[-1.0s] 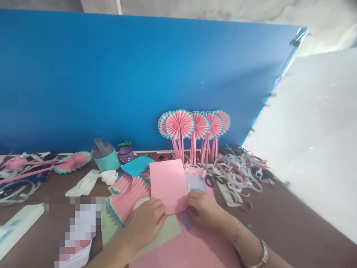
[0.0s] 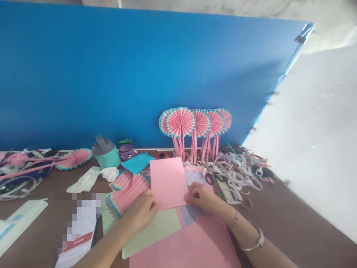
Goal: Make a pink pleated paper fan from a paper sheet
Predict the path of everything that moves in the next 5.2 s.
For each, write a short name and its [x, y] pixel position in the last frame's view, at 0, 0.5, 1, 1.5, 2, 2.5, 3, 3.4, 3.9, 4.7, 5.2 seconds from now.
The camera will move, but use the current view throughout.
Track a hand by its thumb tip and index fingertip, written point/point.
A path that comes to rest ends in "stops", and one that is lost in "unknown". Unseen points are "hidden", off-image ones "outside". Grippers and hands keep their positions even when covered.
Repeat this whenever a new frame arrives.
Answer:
pink paper sheet with blue-striped edges: [169, 183] [169, 184] [168, 184] [169, 184] [169, 184] [168, 183] [169, 183] [169, 183] [168, 183] [164, 183] [163, 176]
left hand: [155, 203]/[153, 213] [154, 205]/[149, 214] [152, 204]/[148, 214] [152, 207]/[148, 215] [151, 206]/[152, 210] [160, 222]/[173, 209] [173, 228]/[174, 216] [168, 227]/[176, 210] [172, 227]/[173, 210] [165, 225]/[158, 209] [166, 205]/[161, 215]
right hand: [187, 199]/[198, 202] [188, 199]/[199, 200] [189, 200]/[198, 201] [189, 199]/[198, 201] [189, 199]/[197, 201] [190, 199]/[196, 202] [190, 198]/[197, 203] [190, 197]/[188, 194] [183, 200]/[188, 180] [183, 203]/[184, 208] [190, 195]/[185, 197]

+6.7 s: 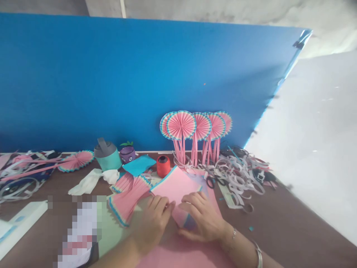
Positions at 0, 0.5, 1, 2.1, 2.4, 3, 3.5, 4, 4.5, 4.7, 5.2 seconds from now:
pink paper sheet with blue-striped edges: [176, 190] [182, 191] [170, 196] [171, 188] stops
left hand: [167, 209]/[175, 205] [161, 206]/[169, 194] [158, 211]/[161, 204] [159, 205]/[157, 216] [159, 204]/[154, 214] [160, 202]/[155, 214] [160, 203]/[155, 214] [160, 209]/[179, 207] [159, 217]/[165, 218] [164, 210]/[168, 204] [164, 206]/[164, 215]
right hand: [182, 227]/[180, 210] [194, 207]/[189, 211] [195, 223]/[186, 223] [189, 201]/[193, 208] [189, 198]/[197, 205] [188, 197]/[198, 204] [188, 198]/[197, 203] [189, 199]/[196, 203] [190, 199]/[196, 204] [189, 198]/[197, 205] [189, 204]/[188, 205]

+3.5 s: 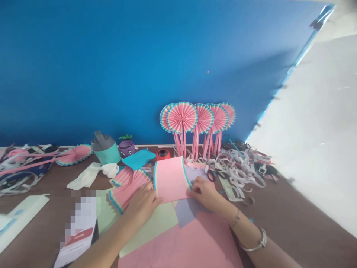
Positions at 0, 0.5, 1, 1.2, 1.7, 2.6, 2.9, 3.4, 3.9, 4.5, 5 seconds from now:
pink paper sheet with blue-striped edges: [171, 179] [171, 179] [171, 179] [171, 179] [170, 181] [170, 180] [170, 180] [170, 179] [172, 178] [164, 185] [163, 175]
left hand: [160, 196]/[155, 206] [161, 202]/[179, 199] [160, 209]/[166, 210] [165, 202]/[169, 197] [164, 199]/[165, 208] [162, 197]/[160, 205] [159, 200]/[167, 195] [162, 206]/[167, 207] [149, 205]/[154, 208] [164, 194]/[167, 210] [162, 202]/[169, 201]
right hand: [189, 191]/[197, 196] [190, 192]/[196, 196] [190, 192]/[197, 196] [189, 191]/[197, 197] [189, 197]/[189, 198] [189, 195]/[193, 199] [192, 195]/[193, 193] [188, 202]/[187, 205] [193, 197]/[193, 204] [186, 207]/[179, 209] [195, 218]/[191, 208]

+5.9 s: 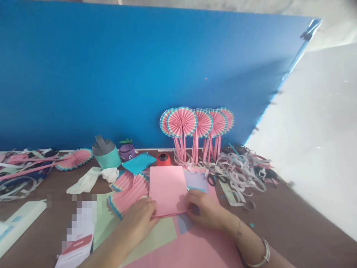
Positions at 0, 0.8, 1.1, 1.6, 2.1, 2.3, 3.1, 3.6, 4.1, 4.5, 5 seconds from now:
pink paper sheet with blue-striped edges: [168, 191] [167, 188] [168, 189] [168, 189] [168, 186] [168, 187] [169, 181] [159, 189] [167, 189] stops
left hand: [152, 216]/[153, 220] [150, 205]/[148, 212] [150, 207]/[149, 213] [149, 207]/[152, 212] [161, 219]/[170, 214] [156, 221]/[166, 215] [146, 206]/[151, 214] [151, 208]/[158, 195] [166, 212]/[173, 199] [158, 210]/[159, 218] [152, 203]/[148, 211]
right hand: [193, 211]/[190, 212] [188, 201]/[192, 206] [188, 201]/[193, 206] [188, 201]/[191, 206] [184, 210]/[179, 210] [186, 211]/[183, 213] [196, 192]/[190, 194] [188, 213]/[179, 207] [186, 205]/[186, 211] [188, 205]/[188, 210] [186, 198]/[194, 206]

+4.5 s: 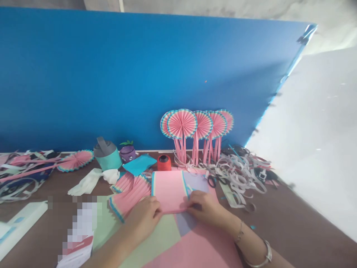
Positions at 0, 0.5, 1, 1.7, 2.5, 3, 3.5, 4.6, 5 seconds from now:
pink paper sheet with blue-striped edges: [170, 191] [169, 190] [168, 190] [168, 190] [168, 189] [165, 182] [157, 197] [171, 194] [171, 194]
left hand: [159, 212]/[160, 219] [152, 205]/[148, 213] [151, 204]/[149, 209] [152, 203]/[151, 209] [150, 220]/[154, 222] [164, 206]/[169, 202] [155, 199]/[158, 191] [162, 207]/[166, 214] [154, 209]/[153, 216]
right hand: [188, 207]/[188, 211] [187, 199]/[194, 207] [187, 200]/[194, 206] [187, 201]/[193, 206] [192, 209]/[189, 213] [193, 198]/[189, 201] [188, 203]/[182, 191] [189, 204]/[185, 210] [188, 199]/[190, 206]

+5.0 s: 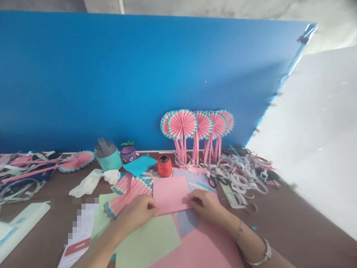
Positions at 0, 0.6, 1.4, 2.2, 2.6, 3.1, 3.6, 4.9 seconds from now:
pink paper sheet with blue-striped edges: [171, 194] [172, 192] [172, 193] [173, 192] [173, 192] [173, 193] [174, 194] [188, 183]
left hand: [154, 210]/[154, 217] [156, 203]/[156, 208] [155, 205]/[156, 210] [152, 209]/[160, 206] [160, 222]/[170, 209] [162, 222]/[172, 207] [146, 217]/[149, 219] [172, 189]/[177, 187]
right hand: [188, 200]/[191, 206] [191, 199]/[192, 206] [192, 201]/[194, 207] [193, 202]/[192, 205] [188, 210]/[184, 213] [192, 218]/[182, 215] [194, 212]/[189, 215] [190, 200]/[183, 201]

